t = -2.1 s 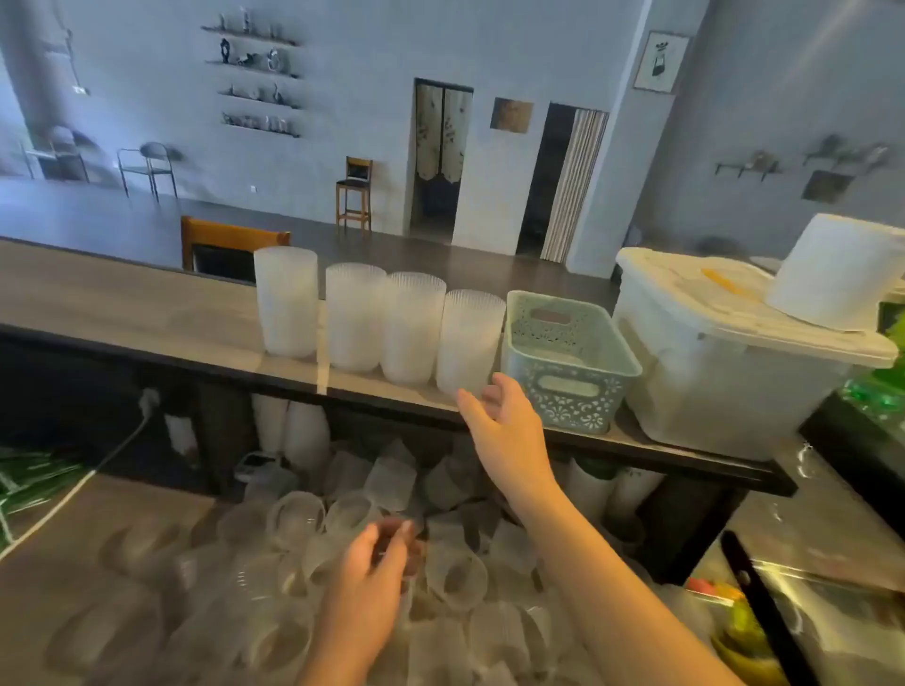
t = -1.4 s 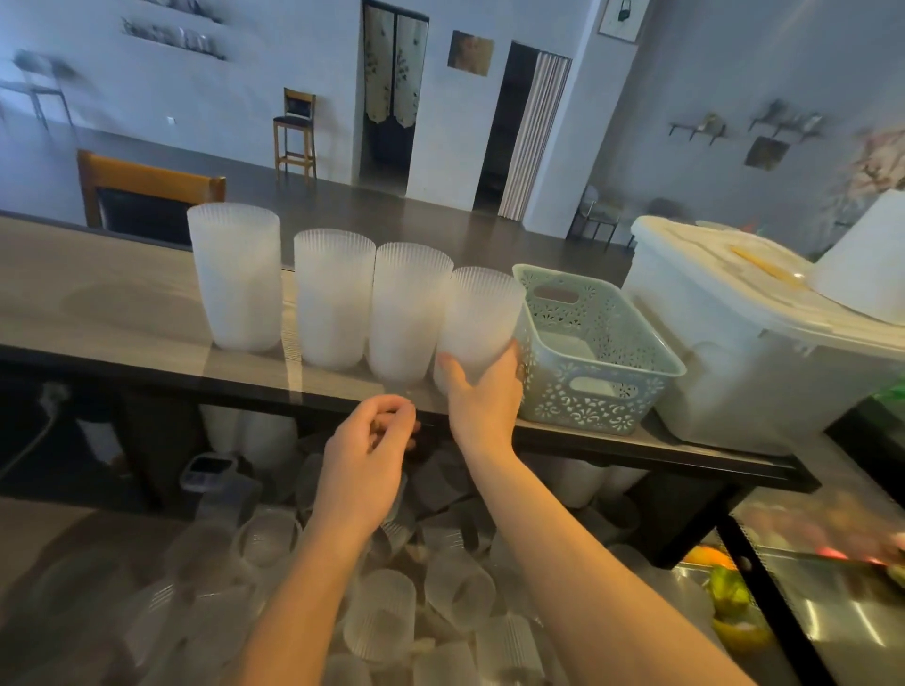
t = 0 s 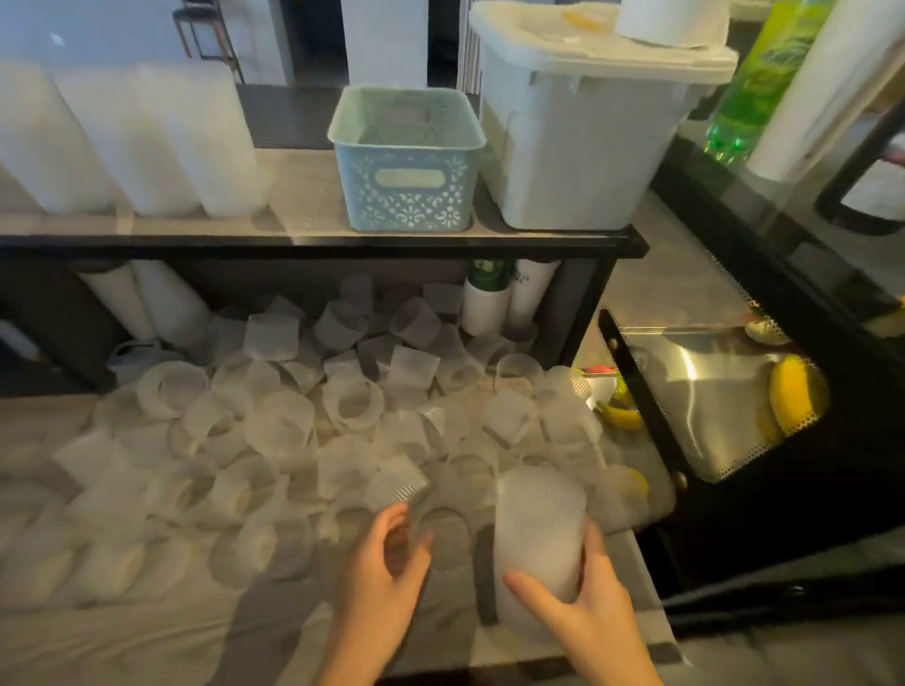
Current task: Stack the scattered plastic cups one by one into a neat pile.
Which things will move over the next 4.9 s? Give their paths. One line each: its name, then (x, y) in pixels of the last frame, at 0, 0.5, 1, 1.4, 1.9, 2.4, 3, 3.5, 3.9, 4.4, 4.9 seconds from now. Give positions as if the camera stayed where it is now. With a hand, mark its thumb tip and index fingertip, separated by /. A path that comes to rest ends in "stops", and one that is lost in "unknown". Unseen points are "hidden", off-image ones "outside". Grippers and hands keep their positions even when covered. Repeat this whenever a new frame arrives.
stack of ribbed translucent plastic cups: (537, 545) (537, 537) (515, 500) (464, 480) (457, 466) (447, 460) (434, 454) (426, 451) (451, 477) (577, 502) (607, 507)
ribbed clear plastic cup: (443, 539) (443, 539) (416, 443) (402, 423) (361, 431) (362, 435) (370, 416) (392, 420) hidden hidden hidden
left hand: (440, 544)/(422, 514) (483, 544)/(423, 486) (423, 447)/(397, 421) (409, 426)/(386, 389) (372, 407)/(363, 382) (352, 411)/(355, 417) (383, 404)/(364, 369) (414, 419)/(410, 377) (427, 433)/(433, 404) (520, 464)/(514, 430) (556, 483)/(524, 441)
right hand: (501, 577)/(561, 503) (502, 564)/(546, 496) (487, 538)/(531, 459) (439, 526)/(477, 441) (434, 514)/(474, 430) (429, 510)/(466, 423) (416, 500)/(451, 414) (414, 501)/(440, 407) (428, 528)/(466, 442) (548, 540)/(600, 470) (574, 546)/(625, 481)

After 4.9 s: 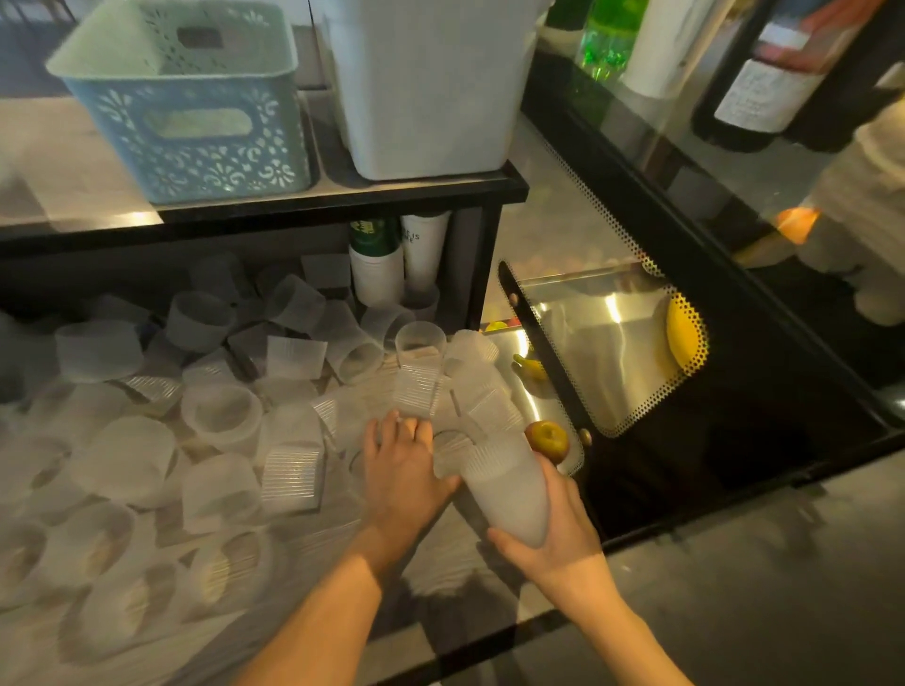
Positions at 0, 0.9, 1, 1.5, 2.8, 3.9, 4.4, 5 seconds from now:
stack of ribbed translucent plastic cups: (509, 488) (440, 472) (423, 475) (361, 488) (443, 483) (395, 468) (369, 488) (357, 505)
ribbed clear plastic cup: (379, 460) (355, 436) (341, 442) (300, 464) hidden hidden hidden hidden
ribbed clear plastic cup: (452, 450) hidden hidden hidden (370, 460) (283, 467) (297, 482) hidden
left hand: (463, 465)/(429, 422) (364, 454)/(337, 402) (339, 454)/(328, 400) (328, 475)/(318, 415) (403, 470)/(359, 448) (298, 478)/(284, 425) (292, 469)/(294, 405) (304, 465)/(322, 413)
right hand: (482, 533)/(530, 452) (423, 525)/(453, 420) (409, 525)/(431, 419) (358, 541)/(371, 423) (425, 534)/(469, 436) (387, 525)/(411, 413) (376, 541)/(380, 425) (363, 560)/(375, 443)

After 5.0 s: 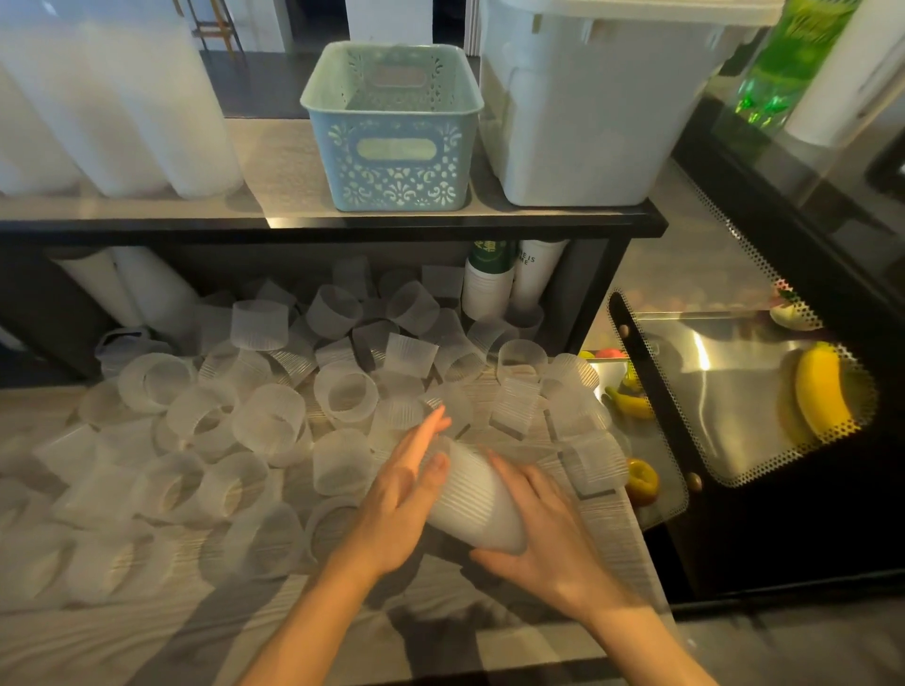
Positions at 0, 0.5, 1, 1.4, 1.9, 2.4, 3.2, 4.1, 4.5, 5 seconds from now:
stack of ribbed translucent plastic cups: (472, 498) (507, 499) (488, 495) (485, 491) (458, 482) (439, 467) (417, 497) (432, 524) (428, 525) (417, 521)
ribbed clear plastic cup: (397, 479) (397, 479) (392, 481) (386, 467) (370, 447) (397, 433) hidden hidden hidden hidden
ribbed clear plastic cup: (335, 530) (335, 530) (335, 530) (335, 530) (335, 530) (335, 530) (335, 530) (327, 540) (318, 516) (346, 511)
left hand: (443, 451)/(447, 408) (425, 506)/(381, 438) (392, 505)/(386, 438) (402, 491)/(383, 445) (380, 451)/(368, 415) (415, 435)/(411, 381) (356, 570)/(302, 516) (353, 557)/(308, 471) (354, 540)/(305, 432) (359, 483)/(354, 414)
right hand: (468, 551)/(489, 445) (496, 554)/(534, 461) (481, 549)/(514, 458) (474, 545)/(509, 457) (456, 540)/(482, 442) (433, 525)/(456, 427) (418, 562)/(434, 465) (436, 586)/(455, 480) (434, 586)/(447, 476) (431, 584)/(440, 471)

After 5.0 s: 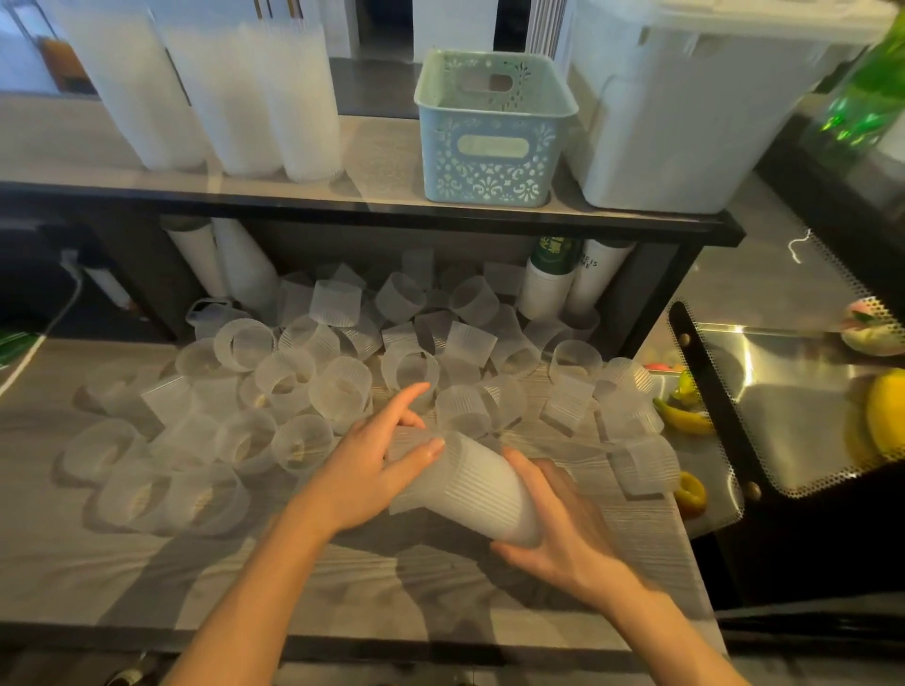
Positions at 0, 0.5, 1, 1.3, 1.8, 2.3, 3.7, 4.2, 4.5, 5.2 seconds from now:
stack of ribbed translucent plastic cups: (479, 489) (475, 501) (521, 481) (518, 469) (514, 472) (490, 479) (547, 460) (545, 467) (525, 467) (525, 474)
ribbed clear plastic cup: (413, 429) (413, 429) (413, 429) (419, 435) (419, 436) (433, 438) hidden hidden hidden hidden
left hand: (439, 441)/(432, 383) (466, 431)/(470, 391) (439, 409)/(421, 388) (445, 448)/(394, 433) (431, 450)/(404, 408) (431, 443)/(431, 392) (492, 402)/(459, 432) (464, 424)/(439, 396) (464, 420)/(454, 385) (505, 427)/(504, 387)
right hand: (488, 549)/(504, 446) (477, 554)/(492, 455) (520, 532)/(551, 451) (515, 527)/(544, 445) (515, 527)/(542, 442) (491, 533)/(508, 439) (543, 519)/(571, 440) (540, 523)/(570, 444) (524, 522)/(550, 439) (516, 530)/(544, 441)

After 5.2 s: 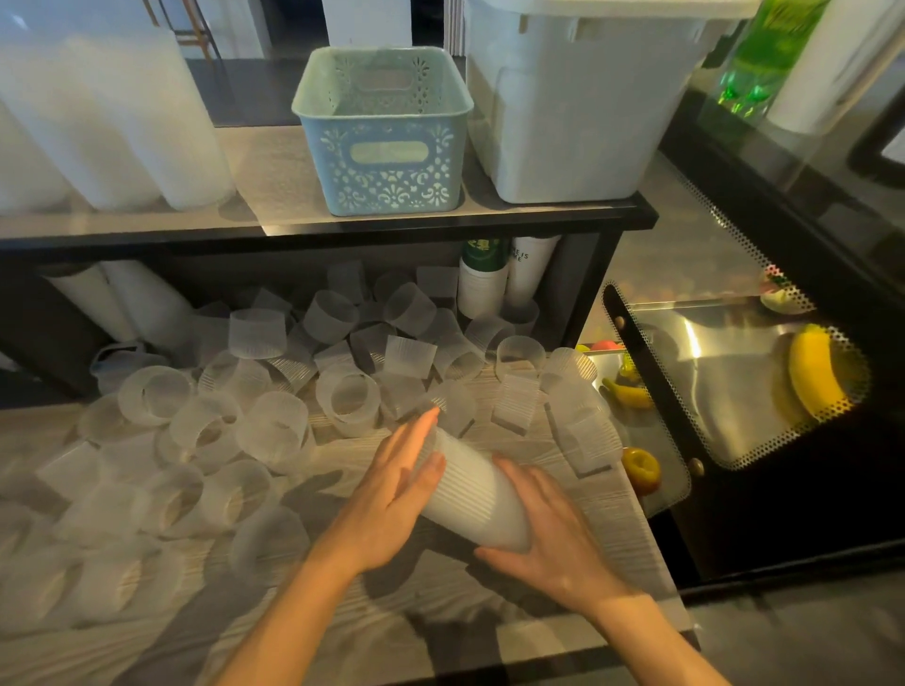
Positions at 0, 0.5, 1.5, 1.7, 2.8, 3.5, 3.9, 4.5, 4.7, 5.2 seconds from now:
stack of ribbed translucent plastic cups: (472, 494) (513, 469) (501, 470) (481, 473) (544, 456) (564, 472) (503, 458) (442, 456) (449, 454) (568, 452)
ribbed clear plastic cup: (451, 406) (451, 406) (417, 406) (414, 422) hidden hidden hidden hidden hidden hidden
ribbed clear plastic cup: (515, 405) (515, 405) (515, 405) (515, 405) (515, 405) (498, 392) (436, 388) (398, 411) hidden hidden
left hand: (440, 453)/(440, 405) (460, 409)/(423, 384) (402, 412)/(402, 376) (409, 417)/(408, 372) (483, 399)/(497, 366) (512, 407)/(489, 362) (434, 391)/(425, 375) (382, 402)/(381, 387) (412, 426)/(405, 390) (493, 400)/(504, 404)
right hand: (471, 553)/(491, 451) (516, 528)/(542, 442) (498, 527)/(527, 444) (485, 533)/(505, 447) (536, 517)/(576, 448) (551, 527)/(600, 464) (496, 519)/(538, 445) (438, 517)/(478, 436) (449, 515)/(488, 437) (541, 507)/(597, 439)

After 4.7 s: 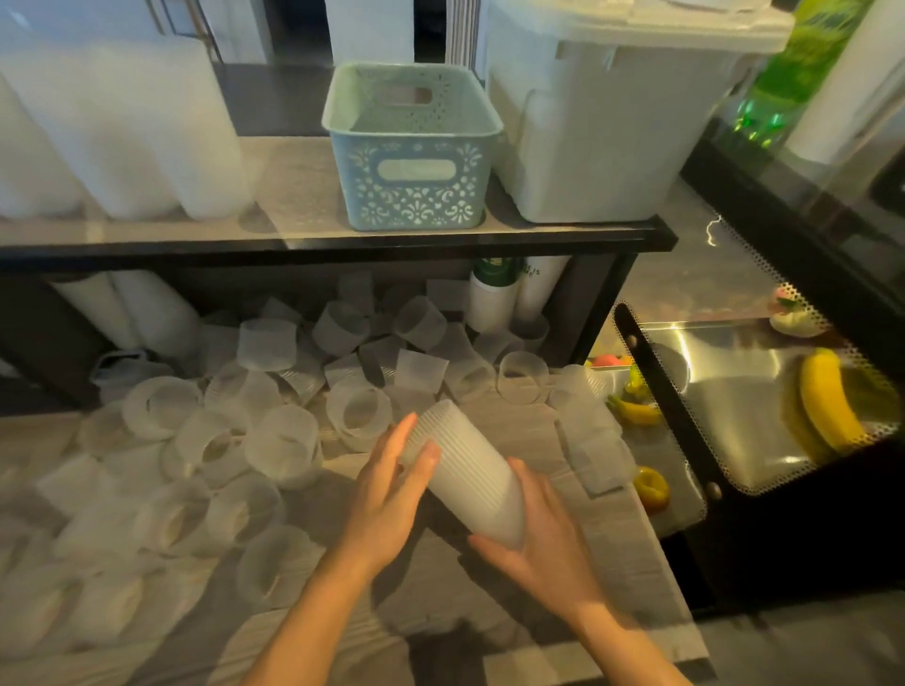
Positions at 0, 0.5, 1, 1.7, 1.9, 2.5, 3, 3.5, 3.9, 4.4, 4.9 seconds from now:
stack of ribbed translucent plastic cups: (467, 475) (585, 474) (637, 481) (659, 487) (665, 490) (600, 464) (531, 454) (523, 442) (551, 451) (619, 448) (623, 454)
ribbed clear plastic cup: (601, 461) hidden hidden hidden hidden (509, 395) (497, 398) hidden hidden hidden hidden
left hand: (433, 448)/(421, 408) (507, 419)/(519, 423) (604, 476)/(599, 441) (637, 473)/(626, 461) (649, 497)/(643, 489) (519, 380)/(505, 369) (502, 385)/(477, 352) (503, 397)/(484, 373) (491, 378)/(507, 390) (610, 388)/(583, 408) (584, 400)/(563, 407)
right hand: (464, 538)/(504, 457) (559, 531)/(613, 461) (610, 532)/(676, 477) (626, 536)/(700, 485) (632, 537)/(707, 488) (585, 524)/(638, 459) (521, 520)/(562, 447) (513, 514)/(554, 440) (535, 513)/(586, 443) (592, 498)/(658, 446) (593, 502)/(658, 456)

